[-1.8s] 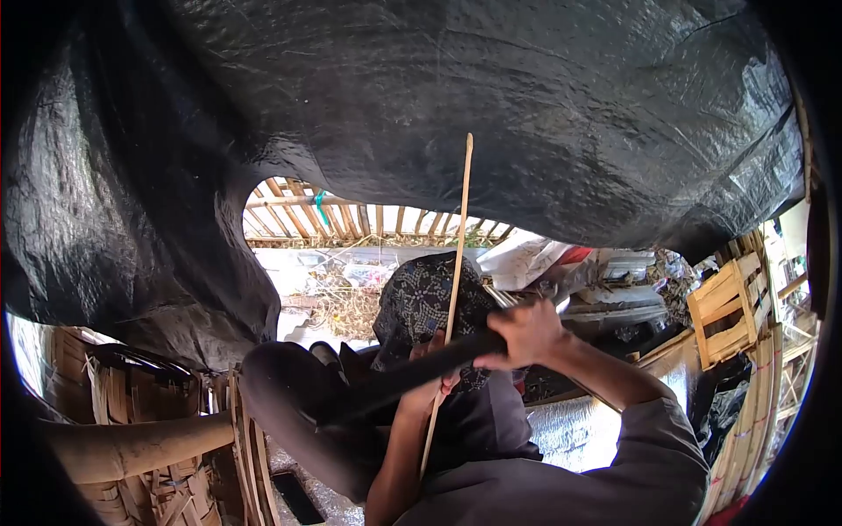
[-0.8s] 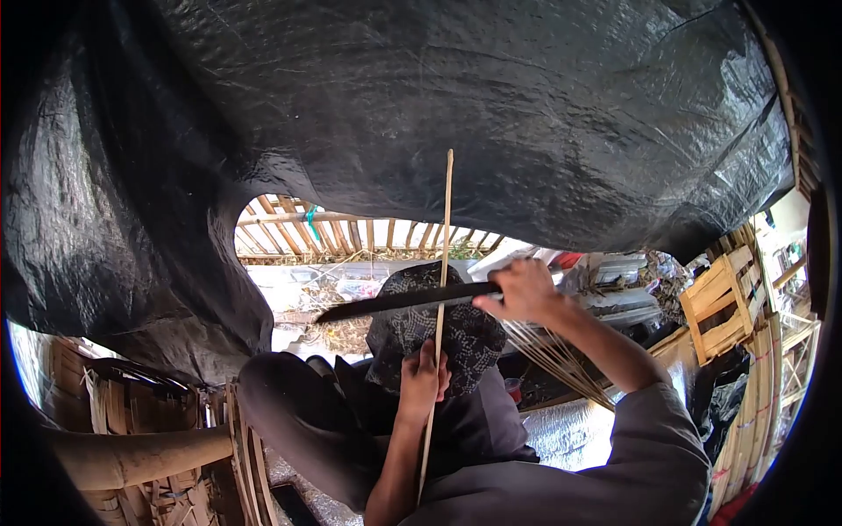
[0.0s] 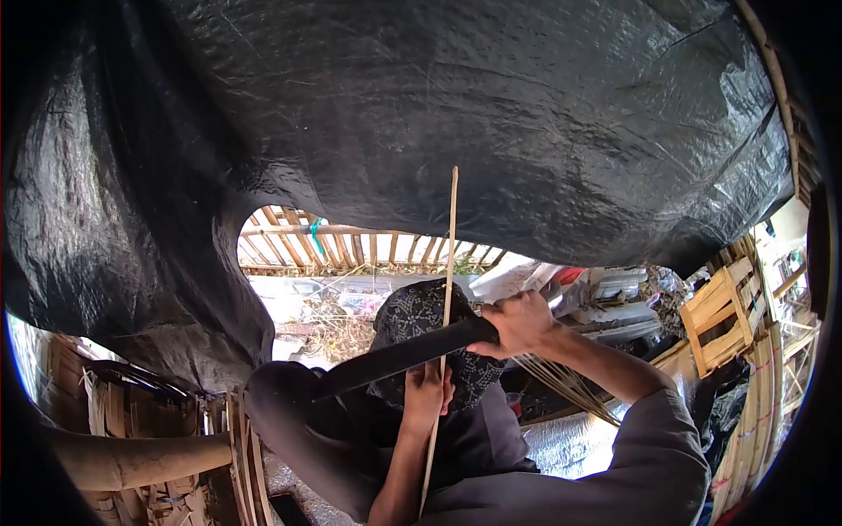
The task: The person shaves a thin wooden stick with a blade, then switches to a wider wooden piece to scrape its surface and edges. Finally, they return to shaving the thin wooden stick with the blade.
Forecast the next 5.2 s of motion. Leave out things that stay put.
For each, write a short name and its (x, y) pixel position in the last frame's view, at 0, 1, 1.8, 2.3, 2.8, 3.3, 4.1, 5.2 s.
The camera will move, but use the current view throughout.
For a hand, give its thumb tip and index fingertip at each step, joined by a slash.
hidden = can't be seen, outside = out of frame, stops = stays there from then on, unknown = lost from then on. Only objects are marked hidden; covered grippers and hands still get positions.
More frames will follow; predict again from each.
flat bamboo strip: (446, 326) (443, 344) (442, 338) (441, 339) (441, 339) (436, 343) (439, 340) (439, 329)
black machete: (421, 350) (412, 334) (426, 227) (425, 228) (411, 333) (402, 289) (414, 335) (459, 239)
left hand: (431, 350)/(444, 379) (428, 360)/(441, 388) (427, 371)/(440, 401) (425, 375)/(441, 402) (425, 375)/(439, 405) (424, 368)/(438, 397) (424, 369)/(438, 399) (425, 375)/(437, 408)
right hand: (468, 342)/(496, 312) (460, 337)/(487, 313) (465, 244)/(501, 263) (463, 252)/(500, 248) (455, 336)/(486, 300) (456, 306)/(489, 287) (461, 318)/(492, 293) (483, 241)/(495, 284)

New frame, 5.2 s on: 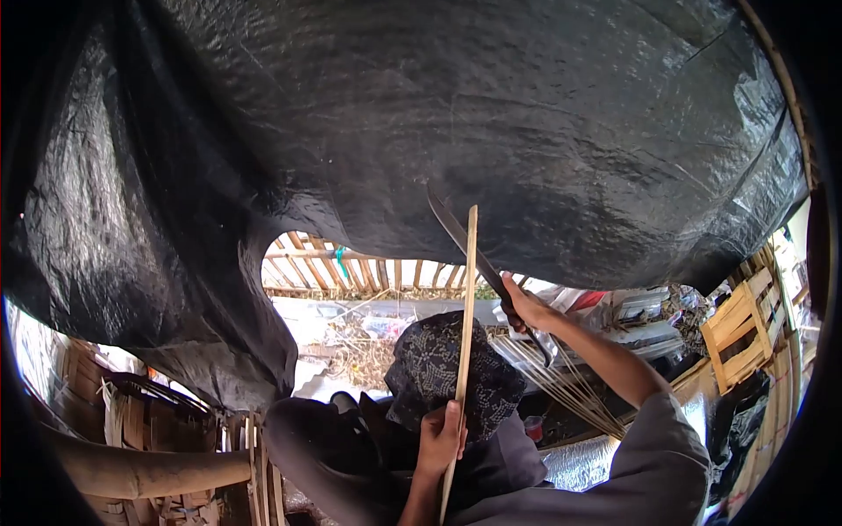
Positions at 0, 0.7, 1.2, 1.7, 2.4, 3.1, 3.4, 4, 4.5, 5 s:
flat bamboo strip: (464, 358) (454, 366) (446, 373) (444, 348) (459, 345) (471, 348) (467, 335) (470, 335) (471, 336) (471, 328)
black machete: (484, 268) (514, 276) (408, 362) (397, 380) (412, 381) (428, 371) (427, 356) (427, 348) (420, 370) (443, 347)
left hand: (450, 401)/(460, 433) (454, 428)/(451, 427) (441, 422)/(451, 427) (449, 397)/(454, 409) (460, 401)/(451, 414) (472, 396)/(464, 405) (468, 386)/(462, 394) (473, 423)/(472, 426) (471, 396)/(461, 399) (471, 395)/(462, 399)
right hand: (508, 270)/(519, 313) (540, 314)/(543, 353) (461, 375)/(495, 357) (454, 389)/(484, 368) (468, 384)/(502, 359) (481, 376)/(513, 350) (477, 360)/(502, 335) (475, 362)/(504, 347) (471, 377)/(502, 351) (487, 359)/(517, 339)

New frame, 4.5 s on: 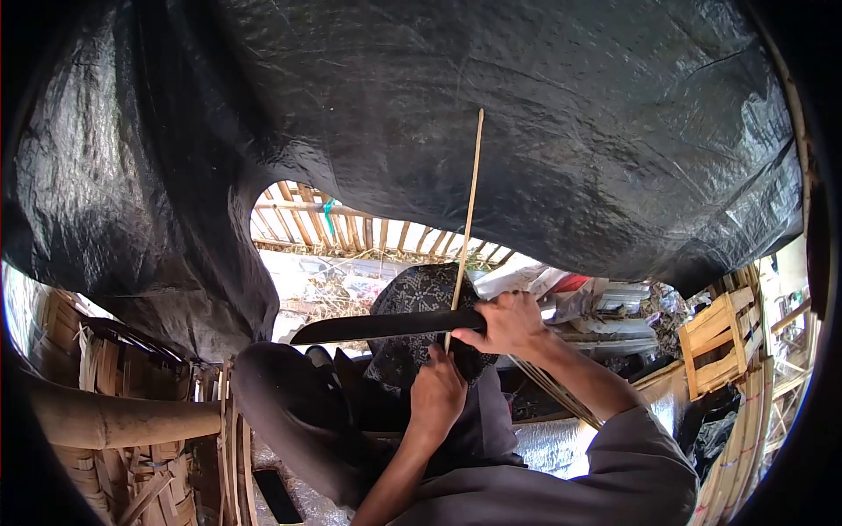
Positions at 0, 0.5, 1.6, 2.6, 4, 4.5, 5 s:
flat bamboo strip: (457, 295) (458, 286) (447, 293) (448, 295) (444, 322) stops
black machete: (401, 325) (427, 304) (430, 235) (423, 213) (436, 227) (454, 189) (444, 245)
left hand: (452, 357)/(441, 360) (452, 356)/(442, 360) (445, 358)/(435, 361) (446, 357)/(434, 363) (432, 425)/(424, 422) (432, 425)/(419, 418) (432, 425)/(417, 422)
right hand: (454, 337)/(486, 315) (471, 320)/(502, 305) (469, 259)/(502, 267) (459, 228)/(499, 240) (479, 235)/(518, 233) (488, 201)/(524, 217) (487, 257)/(527, 250)

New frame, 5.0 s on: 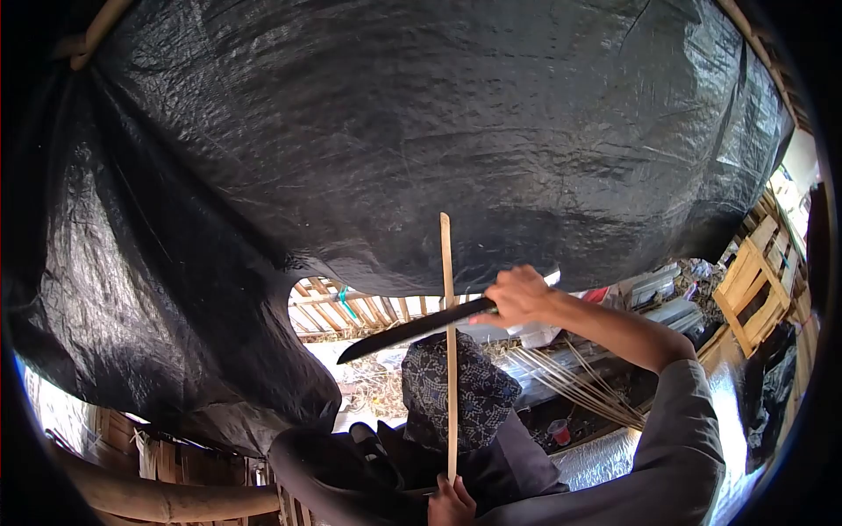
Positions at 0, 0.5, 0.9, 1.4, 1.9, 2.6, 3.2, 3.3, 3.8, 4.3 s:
flat bamboo strip: (453, 384) (458, 377) (451, 363) (453, 367) (437, 370) (434, 371) (427, 374) (427, 375) (425, 362) (428, 374)
black machete: (432, 322) (461, 325) (491, 334) (534, 346) (409, 409) (406, 407) (403, 404) (405, 415) (424, 371) (420, 340)
left hand: (461, 480)/(450, 478) (458, 475)/(456, 477) (451, 453)/(459, 469) (443, 462)/(452, 470) (437, 439)/(455, 454) (432, 415)/(450, 434) (428, 426)/(446, 445) (426, 426)/(446, 445) stops
right hand: (472, 323)/(514, 301) (483, 327)/(515, 317) (532, 417)/(546, 426) (558, 361)/(554, 398) (456, 414)/(485, 393) (458, 418)/(491, 400) (452, 419)/(487, 399) (456, 426)/(488, 402) (464, 387)/(502, 368) (459, 362)/(492, 347)

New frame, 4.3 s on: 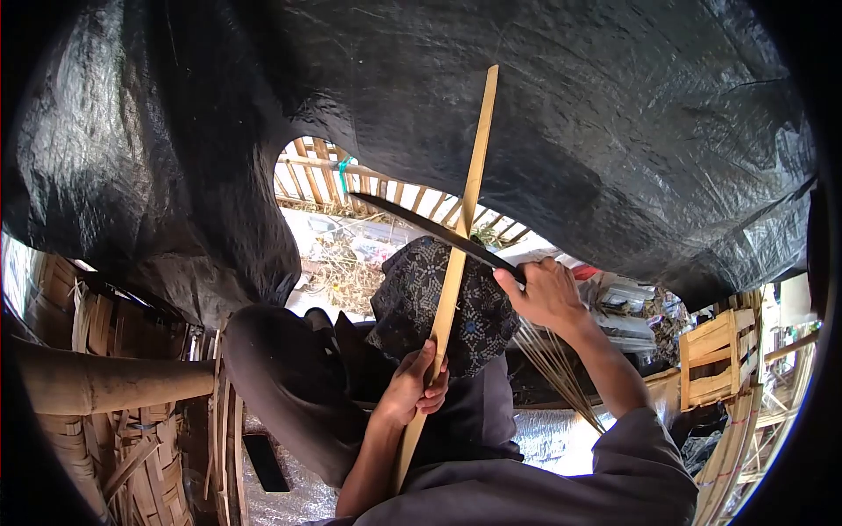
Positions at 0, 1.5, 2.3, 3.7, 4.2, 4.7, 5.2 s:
black machete: (450, 237) (428, 309) (430, 289) (405, 320) (421, 274) (442, 231) (444, 212)
right hand: (493, 278)/(519, 275) (480, 334)/(520, 318) (477, 315)/(512, 306) (455, 346)/(492, 323) (471, 296)/(503, 284) (480, 270)/(516, 277) (483, 246)/(517, 260)

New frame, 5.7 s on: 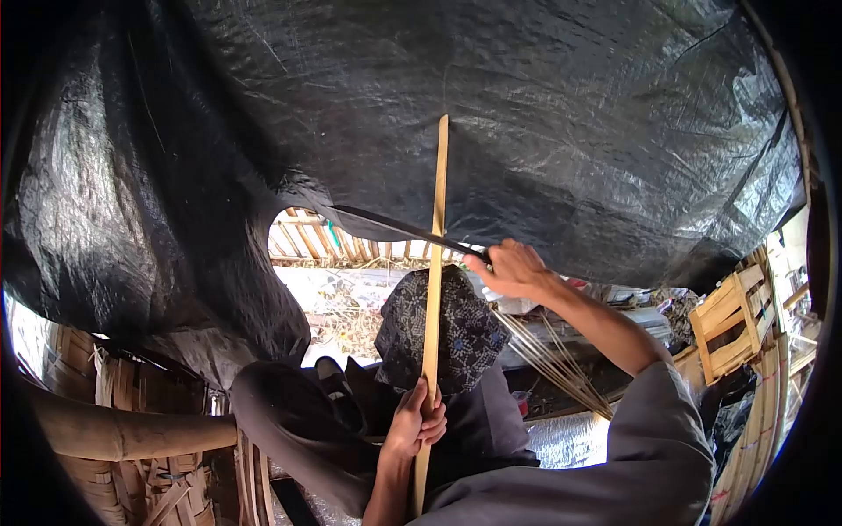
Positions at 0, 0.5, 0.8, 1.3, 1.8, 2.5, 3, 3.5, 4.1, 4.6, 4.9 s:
black machete: (421, 234) (435, 200) (410, 291) (417, 291) (426, 263) (441, 239) (411, 324) (410, 326) (413, 277) (419, 246) (409, 304)
right hand: (465, 260)/(497, 266) (477, 228)/(510, 243) (460, 304)/(497, 289) (465, 300)/(501, 279) (472, 283)/(504, 272) (479, 261)/(510, 262) (460, 330)/(488, 305) (456, 332)/(495, 307) (453, 290)/(495, 276) (462, 261)/(498, 259) (458, 313)/(495, 292)

